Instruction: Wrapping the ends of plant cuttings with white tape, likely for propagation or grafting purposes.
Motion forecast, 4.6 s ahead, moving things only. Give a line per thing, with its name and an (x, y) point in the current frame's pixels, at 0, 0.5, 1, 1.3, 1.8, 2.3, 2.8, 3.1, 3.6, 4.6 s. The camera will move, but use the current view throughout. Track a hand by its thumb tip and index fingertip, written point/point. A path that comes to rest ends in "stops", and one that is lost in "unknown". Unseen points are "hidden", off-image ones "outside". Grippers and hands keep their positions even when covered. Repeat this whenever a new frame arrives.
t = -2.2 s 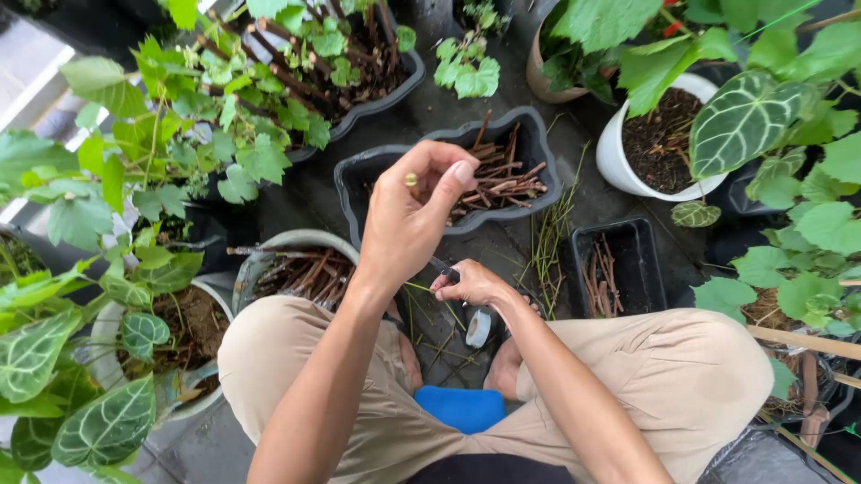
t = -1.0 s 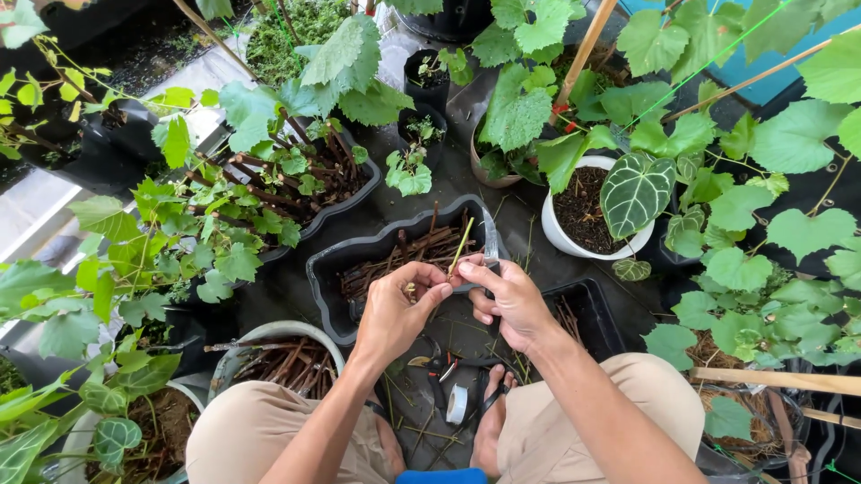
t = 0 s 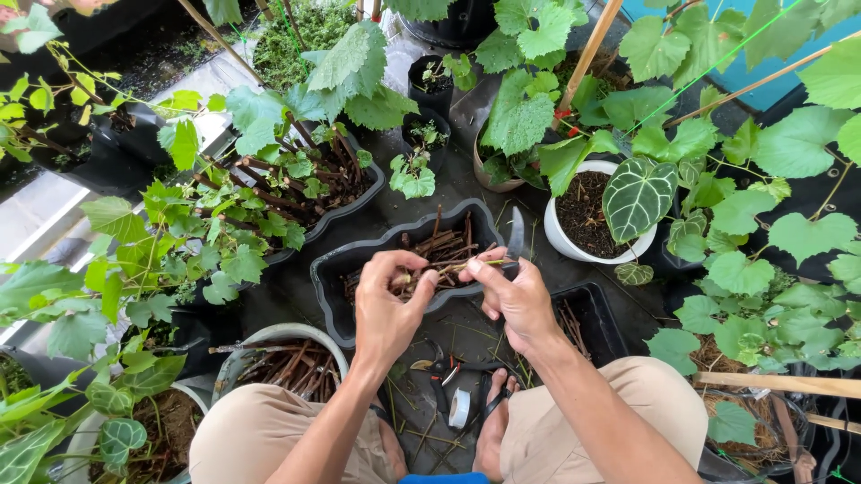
small grafting knife with black handle: (513, 255) (514, 264) (487, 262) (458, 276) (447, 281) (442, 285) (474, 238) (473, 260) (480, 284) (450, 284)
brown woody cutting: (402, 284) (398, 293) (383, 292) (407, 299) (414, 303) (414, 319) (402, 324) (412, 316) (403, 316) (409, 320)
thin green stem cutting: (464, 265) (464, 269) (400, 246) (449, 249) (449, 253) (447, 255) (419, 286) (422, 271) (430, 279) (451, 250)
left hand: (429, 274)/(422, 265) (449, 281)/(446, 269) (415, 274)/(432, 259) (428, 279)/(454, 281) (427, 282)/(426, 283) (429, 278)/(433, 287) (428, 292)/(425, 304) (413, 270)/(420, 275) (415, 266)/(413, 263) (435, 282)/(442, 272)
right hand: (470, 263)/(473, 261) (476, 258)/(470, 264) (484, 261)/(451, 262) (461, 284)/(446, 256) (450, 290)/(437, 258) (447, 294)/(432, 263) (485, 245)/(474, 229) (475, 262)/(453, 250) (439, 306)/(442, 287) (463, 285)/(444, 263)

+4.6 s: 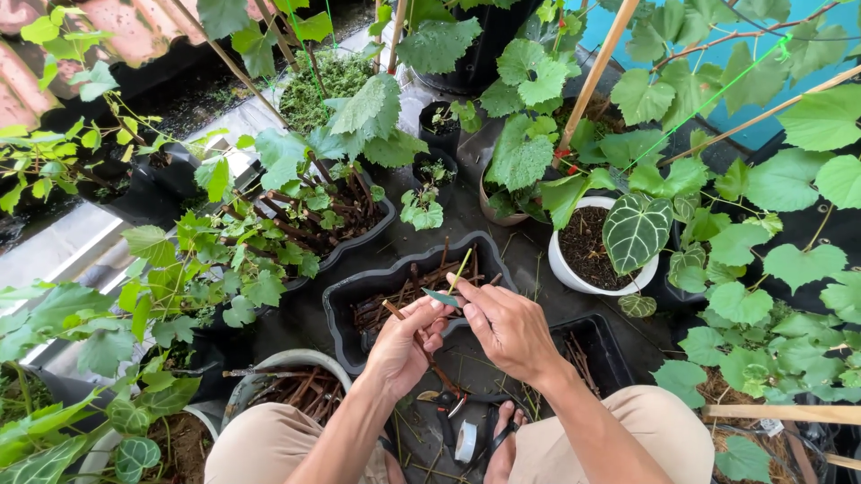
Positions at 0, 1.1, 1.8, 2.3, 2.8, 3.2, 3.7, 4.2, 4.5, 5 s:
small grafting knife with black handle: (456, 304) (463, 295) (496, 291) (488, 295) (459, 308) (462, 307) (499, 276) (474, 299) (467, 309) (459, 309)
thin green stem cutting: (457, 274) (457, 276) (466, 309) (456, 294) (456, 291) (457, 294) (449, 298) (446, 296) stops
left hand: (442, 304)/(449, 295) (445, 304)/(448, 297) (460, 316)/(461, 314) (445, 306)/(446, 307) (444, 309)/(448, 311) (447, 309)/(451, 306) (447, 309)/(448, 292) (452, 309)/(446, 291) (450, 309)/(444, 290) (447, 309)/(444, 298)
right hand: (469, 304)/(451, 284) (473, 296)/(460, 273) (468, 295)/(472, 307) (471, 299)/(475, 286) (465, 310)/(452, 273) (468, 306)/(457, 269) (497, 273)/(475, 267) (474, 295)/(457, 300) (464, 300)/(446, 292) (461, 308)/(446, 292)

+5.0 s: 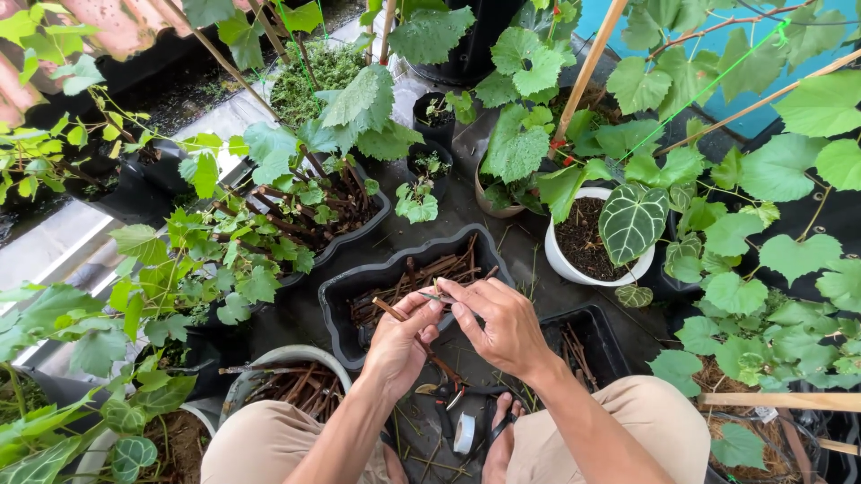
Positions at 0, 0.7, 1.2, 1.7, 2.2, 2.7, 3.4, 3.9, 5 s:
small grafting knife with black handle: (453, 304) (446, 304) (448, 303) (497, 267) (479, 313) (472, 304) (461, 302) (458, 304) (469, 301)
thin green stem cutting: (436, 289) (436, 292) (435, 290) (428, 295) (448, 301) stops
left hand: (441, 303)/(438, 292) (440, 306)/(433, 306) (439, 300)/(446, 297) (431, 304)/(429, 314) (448, 307)/(450, 319) (442, 304)/(449, 309) stops
right hand: (455, 302)/(440, 286) (454, 306)/(435, 285) (455, 305)/(439, 287) (499, 271)/(487, 237) (458, 313)/(450, 303) (468, 308)/(452, 293) (460, 304)/(451, 307) (458, 306)/(449, 307) (448, 313)/(462, 315)

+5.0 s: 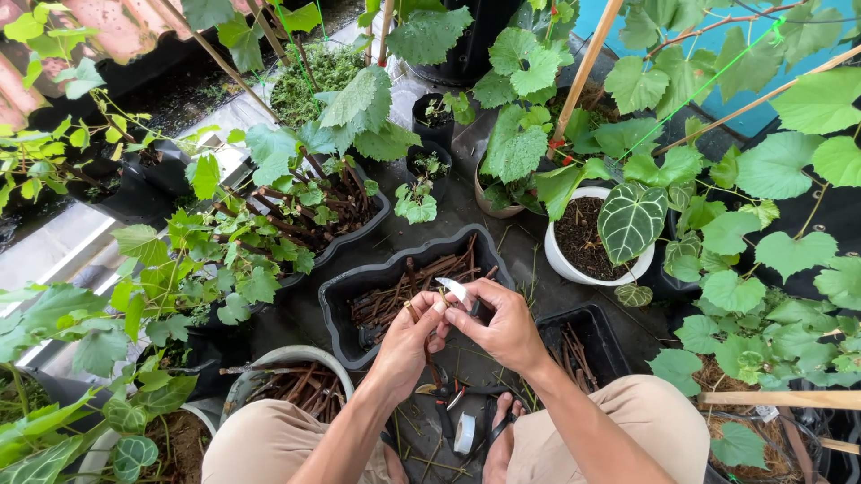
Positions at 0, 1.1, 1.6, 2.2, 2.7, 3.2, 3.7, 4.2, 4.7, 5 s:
small grafting knife with black handle: (468, 300) (496, 281) (496, 287) (487, 295) (485, 299) (464, 296) (467, 318) (470, 342) stops
brown woody cutting: (424, 346) (438, 332) (443, 326) (446, 326) (446, 329) (447, 314) (409, 289) (389, 281) (391, 281) (425, 293)
thin green stem cutting: (443, 298) (465, 291) (466, 298) (463, 309) (461, 314) (455, 299) (414, 271) (391, 264) (394, 265) (430, 279)
roll of white tape: (464, 433) (464, 433) (464, 433) (464, 433) (464, 433) (464, 433) (464, 433) (454, 424) (437, 290) (462, 284)
left hand: (443, 301)/(445, 309) (450, 311)/(465, 326) (445, 311)/(471, 317) (454, 311)/(469, 341) (451, 314)/(465, 342) (442, 307)/(459, 321) (404, 287)/(424, 294) (384, 280)/(404, 289) (383, 279)/(402, 295) (424, 289)/(442, 308)
right hand: (448, 311)/(462, 313) (477, 290)/(473, 290) (475, 288)/(472, 294) (468, 295)/(465, 301) (466, 300)/(464, 309) (460, 309)/(458, 304) (453, 360)/(461, 349) (442, 414)/(457, 402) (452, 298)/(455, 272) (466, 288)/(452, 270)

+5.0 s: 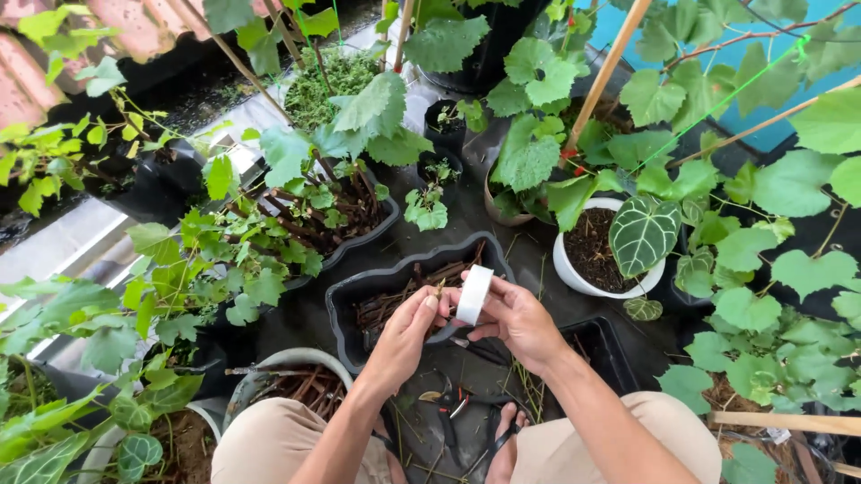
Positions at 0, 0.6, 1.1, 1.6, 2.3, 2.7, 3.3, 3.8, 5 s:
brown woody cutting: (435, 301) (433, 304) (440, 308) (440, 308) (427, 302) (419, 338) (423, 340) (430, 344) (439, 335)
thin green stem cutting: (440, 286) (438, 291) (448, 298) (446, 298) (431, 286) (434, 286) (437, 275) (435, 278) (490, 342)
roll of white tape: (474, 294) (449, 308) (447, 319) (448, 324) (451, 319) (468, 332) (473, 310) (469, 311) (480, 299)
left hand: (433, 297)/(452, 316) (426, 301)/(444, 318) (438, 309)/(443, 324) (435, 311)/(442, 326) (424, 298)/(440, 310) (429, 294)/(445, 317) (431, 309)/(440, 286) (431, 308)/(434, 294) (474, 343)/(472, 341)
right hand: (475, 297)/(461, 278) (484, 292)/(474, 265) (461, 316)/(465, 321) (460, 318)/(465, 325) (478, 304)/(469, 293) (481, 321)/(471, 306) (473, 325)/(478, 296) (470, 327)/(473, 299) (490, 317)/(474, 315)

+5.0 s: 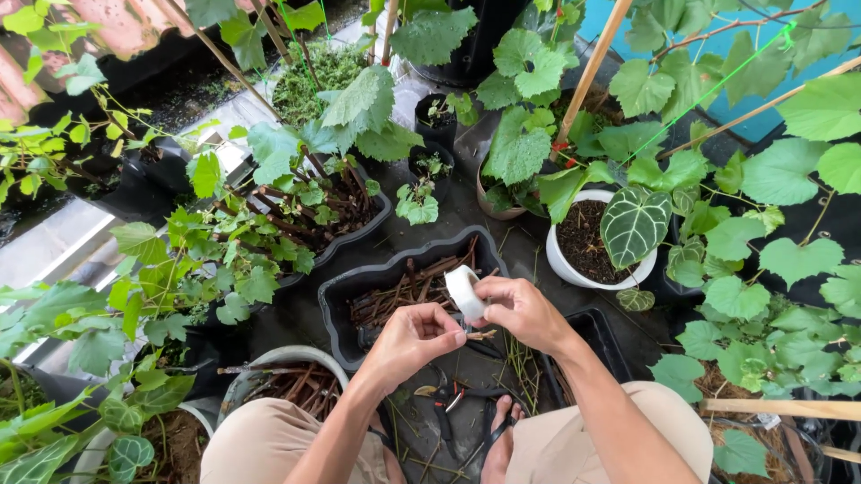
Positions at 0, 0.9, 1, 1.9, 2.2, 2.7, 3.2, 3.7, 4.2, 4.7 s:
brown woody cutting: (428, 331) (418, 341) (415, 337) (411, 319) (417, 328) (412, 330) (421, 315) (421, 320) (421, 333) (421, 320)
thin green stem cutting: (479, 336) (473, 328) (469, 324) (428, 280) (434, 279) (426, 273) stops
roll of white tape: (465, 293) (470, 285) (464, 286) (468, 322) (478, 318) (487, 309) (483, 304) (484, 305) (479, 307) (485, 301)
left hand: (463, 338)/(461, 335) (458, 332)/(455, 335) (450, 323)/(448, 324) (432, 294)/(423, 303) (427, 290)/(432, 300) (426, 290)/(417, 293) (428, 291)/(431, 306) (430, 290)/(437, 297) (434, 292)/(433, 294) (428, 289)/(438, 293)
right hand: (479, 311)/(463, 310) (461, 298)/(464, 303) (455, 308)/(457, 305) (485, 349)/(480, 332) (458, 350)/(491, 327) (460, 339)/(502, 318) (462, 331)/(496, 316) (463, 330)/(496, 317) (458, 333)/(491, 317) (473, 327)/(498, 314)

